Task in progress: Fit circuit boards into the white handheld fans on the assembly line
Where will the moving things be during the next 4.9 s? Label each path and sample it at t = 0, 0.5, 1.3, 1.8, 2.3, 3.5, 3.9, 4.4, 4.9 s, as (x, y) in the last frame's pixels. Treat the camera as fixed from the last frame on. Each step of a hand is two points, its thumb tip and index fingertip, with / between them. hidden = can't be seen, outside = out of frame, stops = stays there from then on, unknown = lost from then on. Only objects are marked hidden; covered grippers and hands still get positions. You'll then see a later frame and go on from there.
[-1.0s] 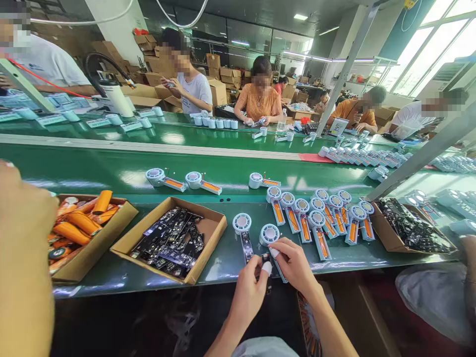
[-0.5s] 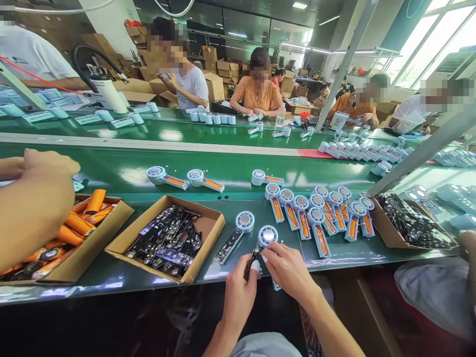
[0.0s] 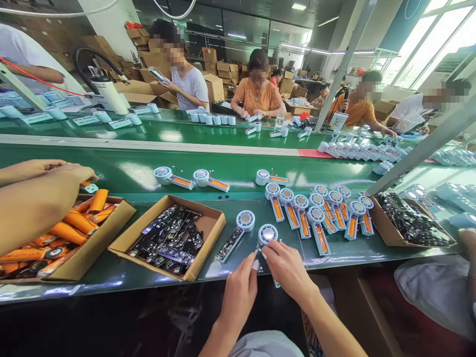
left hand: (251, 265)/(259, 254) (250, 267)/(262, 255) (253, 260)/(262, 256) (252, 263)/(263, 255) (255, 262)/(264, 255) (253, 264)/(255, 258) (252, 266)/(256, 255) (264, 260)/(270, 261) (259, 258)/(264, 256)
right hand: (270, 253)/(265, 258) (272, 255)/(268, 262) (271, 255)/(266, 259) (270, 254)/(267, 261) (271, 253)/(269, 260) (282, 247)/(276, 245) (274, 248)/(263, 249) (271, 252)/(263, 254) (271, 251)/(261, 253)

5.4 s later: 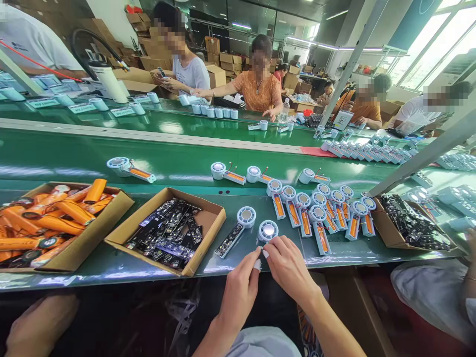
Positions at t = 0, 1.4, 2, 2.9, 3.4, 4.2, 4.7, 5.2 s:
white handheld fan: (270, 245) (271, 248) (270, 250) (274, 259) (259, 245) (260, 253) (264, 248) (268, 248)
black circuit board: (259, 254) (253, 256) (256, 256) (291, 283) (272, 261) (270, 268) (274, 275) (270, 261)
left hand: (255, 265)/(263, 250) (251, 259)/(256, 244) (253, 259)/(264, 250) (285, 262)/(284, 258) (263, 247)/(261, 242) (263, 254)/(265, 252) (262, 251)/(260, 238) (259, 249)/(266, 244)
right hand: (271, 250)/(265, 256) (270, 251)/(263, 251) (266, 250)/(259, 248) (277, 260)/(276, 261) (280, 258)/(277, 267) (269, 268)/(269, 267) (274, 272)/(269, 243) (273, 271)/(279, 243)

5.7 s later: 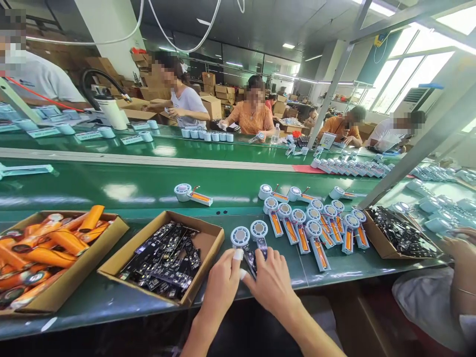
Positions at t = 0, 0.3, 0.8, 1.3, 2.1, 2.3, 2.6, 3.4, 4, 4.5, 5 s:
white handheld fan: (245, 250) (240, 230) (243, 176) (250, 180) stops
white handheld fan: (261, 241) (254, 225) (251, 175) (259, 178) stops
black circuit board: (249, 259) (245, 236) (247, 178) (254, 184) stops
white handheld fan: (192, 194) (192, 194) (192, 194) (192, 194) (195, 189) (222, 219) (253, 250) (253, 260) (251, 262) stops
white handheld fan: (271, 193) (271, 193) (271, 193) (281, 189) (219, 186) (247, 209) (265, 236) (269, 240) stops
black circuit board: hidden hidden hidden hidden hidden hidden hidden (224, 260) (230, 284) (229, 279) (234, 282)
left hand: (238, 252)/(245, 256) (225, 258)/(233, 252) (227, 256)/(231, 258) (229, 257)/(234, 258) (236, 265)/(243, 266) (191, 244)/(197, 246) (188, 226)/(181, 220) (232, 257)/(237, 252) (242, 279)/(241, 284) (235, 280)/(238, 271) (240, 273)/(245, 278)
right hand: (245, 272)/(255, 260) (250, 248)/(251, 245) (243, 187)/(247, 182) (286, 200)/(286, 194) (216, 199)/(225, 193) (237, 227)/(248, 218) (258, 258)/(266, 239) (253, 266)/(244, 268) (256, 266)/(248, 269) (253, 272)/(240, 272) (252, 274)/(242, 275)

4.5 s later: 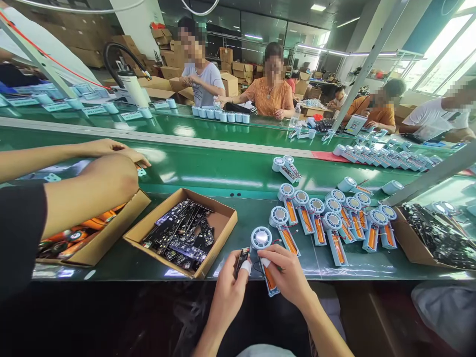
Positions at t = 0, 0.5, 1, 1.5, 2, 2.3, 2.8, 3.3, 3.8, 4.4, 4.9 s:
black circuit board: (241, 262) (246, 265) (251, 260) (252, 260) (253, 262) (252, 260) (253, 260) (252, 261) (246, 264) (250, 260) (253, 259)
left hand: (246, 264)/(250, 255) (253, 258)/(257, 263) (251, 262)/(257, 270) (248, 265)/(256, 267) (247, 265)/(254, 272) (244, 267)/(250, 271) (244, 268)/(254, 268) (248, 265)/(253, 276) (244, 268)/(246, 255) (249, 267)/(257, 267) (252, 263)/(253, 279)
right hand: (265, 258)/(252, 257) (264, 260)/(254, 260) (265, 258)/(260, 264) (265, 261)/(262, 266) (266, 261)/(262, 268) (265, 262)/(262, 269) (264, 259)/(259, 264) (265, 257)/(253, 260) (270, 250)/(262, 251) (262, 259)/(254, 262) (263, 260)/(252, 264)

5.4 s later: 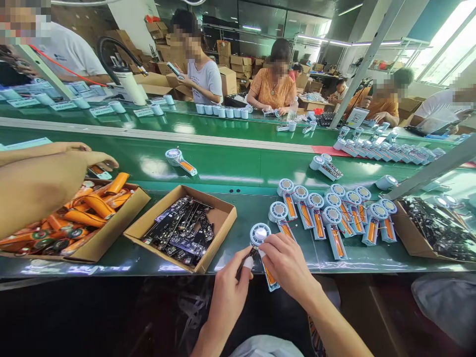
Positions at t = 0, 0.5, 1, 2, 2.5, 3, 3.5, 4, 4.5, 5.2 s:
black circuit board: (248, 258) (242, 262) (242, 259) (243, 263) (246, 263) (251, 262) (284, 289) (288, 275) (277, 254) (274, 268)
left hand: (248, 261)/(254, 251) (247, 259)/(257, 250) (240, 263)/(250, 245) (242, 265)/(251, 254) (244, 266)/(255, 255) (252, 262)/(263, 252) (270, 256)/(273, 257) (269, 268)/(263, 243) (258, 255)/(262, 256) (267, 266)/(270, 249)
right hand: (265, 249)/(258, 256) (263, 249)/(252, 247) (277, 250)/(269, 246) (263, 256)/(252, 257) (262, 254)/(252, 257) (261, 251)/(253, 250) (268, 268)/(266, 265) (280, 251)/(279, 243) (287, 256)/(280, 260) (275, 261)/(281, 283)

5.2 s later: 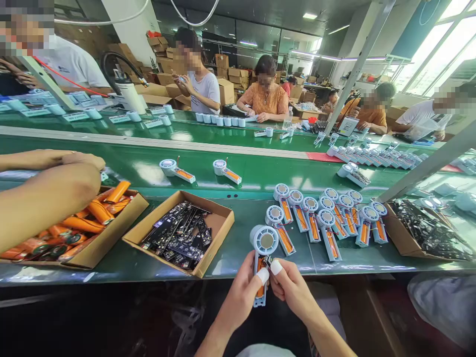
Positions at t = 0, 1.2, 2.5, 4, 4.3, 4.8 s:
white handheld fan: (262, 261) (257, 257) (253, 228) (245, 229) stops
white handheld fan: (280, 228) (280, 228) (280, 228) (271, 260) stops
black circuit board: (271, 268) (263, 273) (255, 238) (241, 238) stops
black circuit board: hidden hidden hidden (257, 266) (250, 259) (249, 264)
left hand: (264, 267)/(267, 251) (257, 250)/(262, 249) (197, 226)/(192, 218) (269, 260)/(270, 265) (267, 257)/(265, 259) (260, 261)/(261, 260)
right hand: (271, 261)/(277, 282) (275, 288)/(269, 264) (249, 258)/(258, 228) (275, 257)/(266, 257) (274, 262)/(263, 259) (277, 260)/(264, 257)

